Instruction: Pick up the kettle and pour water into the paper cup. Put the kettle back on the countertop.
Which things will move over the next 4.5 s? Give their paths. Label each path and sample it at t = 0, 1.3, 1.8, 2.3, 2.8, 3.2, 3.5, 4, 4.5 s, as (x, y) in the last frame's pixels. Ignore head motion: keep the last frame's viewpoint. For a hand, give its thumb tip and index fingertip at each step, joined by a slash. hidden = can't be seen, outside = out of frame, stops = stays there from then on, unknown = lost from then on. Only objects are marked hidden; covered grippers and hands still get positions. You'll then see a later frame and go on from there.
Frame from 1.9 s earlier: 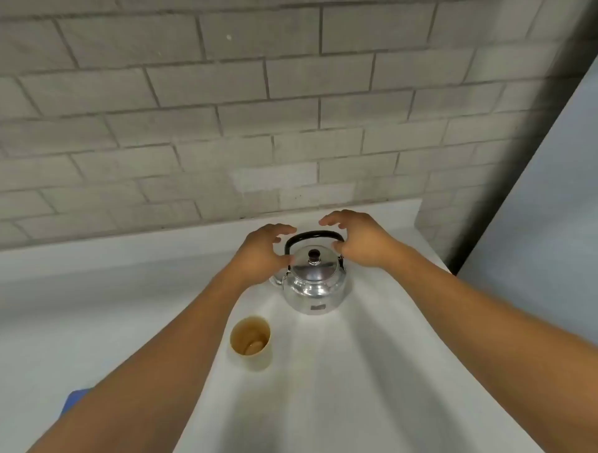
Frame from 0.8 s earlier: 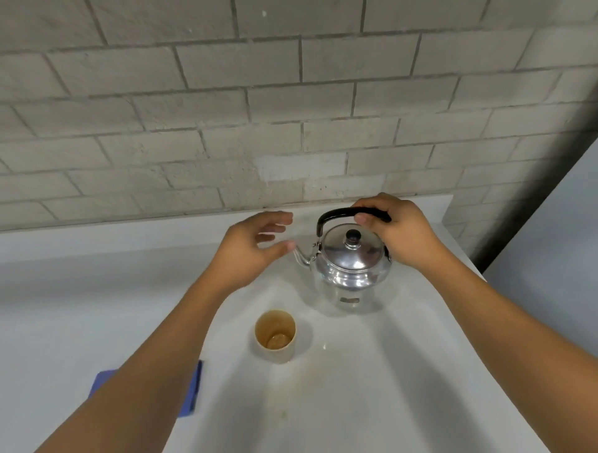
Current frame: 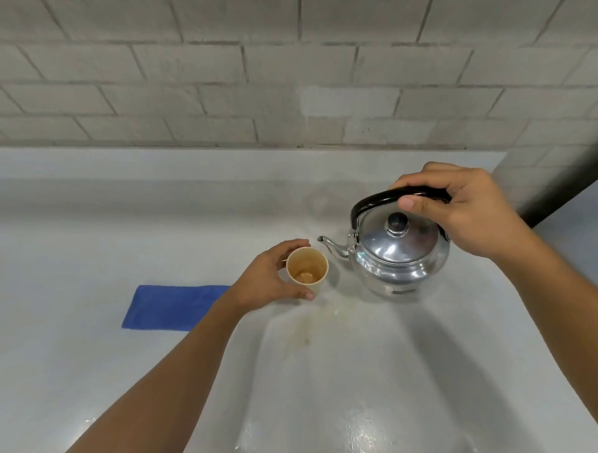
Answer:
silver kettle with black handle: (398, 250) (415, 252) (418, 249) (421, 245) (426, 242) (414, 255) (407, 268) (409, 252) (385, 222)
left hand: (314, 299)/(309, 245) (315, 295)/(306, 248) (315, 296)/(305, 248) (316, 296)/(305, 248) (316, 296)/(305, 248) (316, 297)/(305, 249) (317, 297)/(306, 249) (331, 242)/(322, 204) (357, 193)/(359, 179)
right hand: (400, 201)/(391, 189) (375, 220)/(367, 219) (372, 218)/(363, 218) (370, 214)/(362, 214) (372, 211)/(362, 211) (388, 217)/(377, 214) (397, 227)/(388, 218) (411, 205)/(411, 196) (397, 179)/(395, 170)

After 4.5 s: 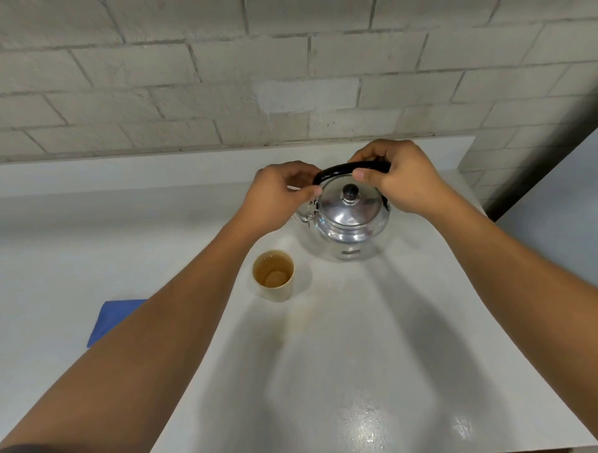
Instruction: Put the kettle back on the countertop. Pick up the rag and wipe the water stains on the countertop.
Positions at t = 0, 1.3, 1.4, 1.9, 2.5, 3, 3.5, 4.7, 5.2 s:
silver kettle with black handle: (349, 217) (337, 225) stops
folded blue rag: (116, 319) (116, 319) (116, 319) (116, 319) (127, 332) (110, 373) (257, 413) (332, 316) (350, 327)
left hand: (317, 190)/(318, 175) (267, 199)/(290, 187) (243, 208)/(268, 201) (144, 290)/(158, 277) (113, 316)/(129, 303) (120, 347)/(122, 343) (242, 397)/(239, 391) (203, 371)/(203, 332) (204, 373)/(203, 331)
right hand: (355, 172)/(351, 164) (329, 175)/(323, 161) (306, 176)/(299, 166) (172, 267)/(171, 259) (179, 309)/(189, 300) (188, 334)/(187, 332) (325, 366)/(307, 360) (329, 304)/(338, 278) (351, 317)/(350, 289)

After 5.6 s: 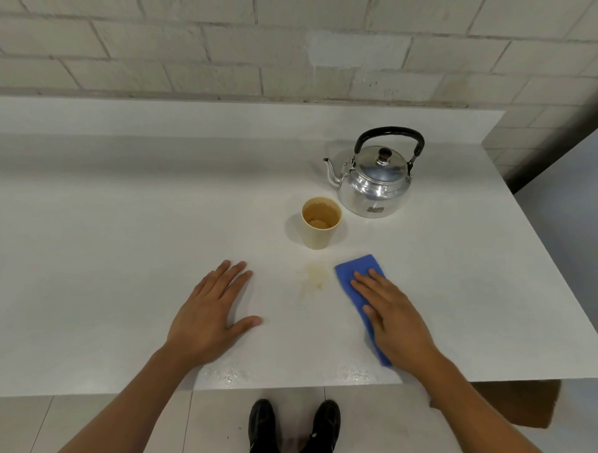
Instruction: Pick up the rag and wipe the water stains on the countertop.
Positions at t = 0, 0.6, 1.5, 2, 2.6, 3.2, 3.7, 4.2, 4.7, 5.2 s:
folded blue rag: (372, 304) (324, 324) (321, 298) (306, 312) (310, 331) (320, 327) (391, 258) (346, 315) (351, 318) (344, 340)
left hand: (257, 312)/(247, 268) (261, 330)/(245, 268) (262, 331)/(239, 265) (261, 332)/(238, 265) (261, 332)/(238, 265) (261, 332)/(239, 264) (262, 332)/(240, 265) (263, 330)/(241, 265) (349, 322)/(317, 336) (324, 355)/(309, 343)
right hand: (367, 305)/(357, 280) (320, 331)/(308, 305) (313, 301)/(306, 274) (308, 322)/(292, 299) (313, 345)/(294, 321) (319, 343)/(303, 317) (381, 257)/(380, 234) (335, 298)/(336, 277) (348, 276)/(338, 252) (364, 307)/(370, 302)

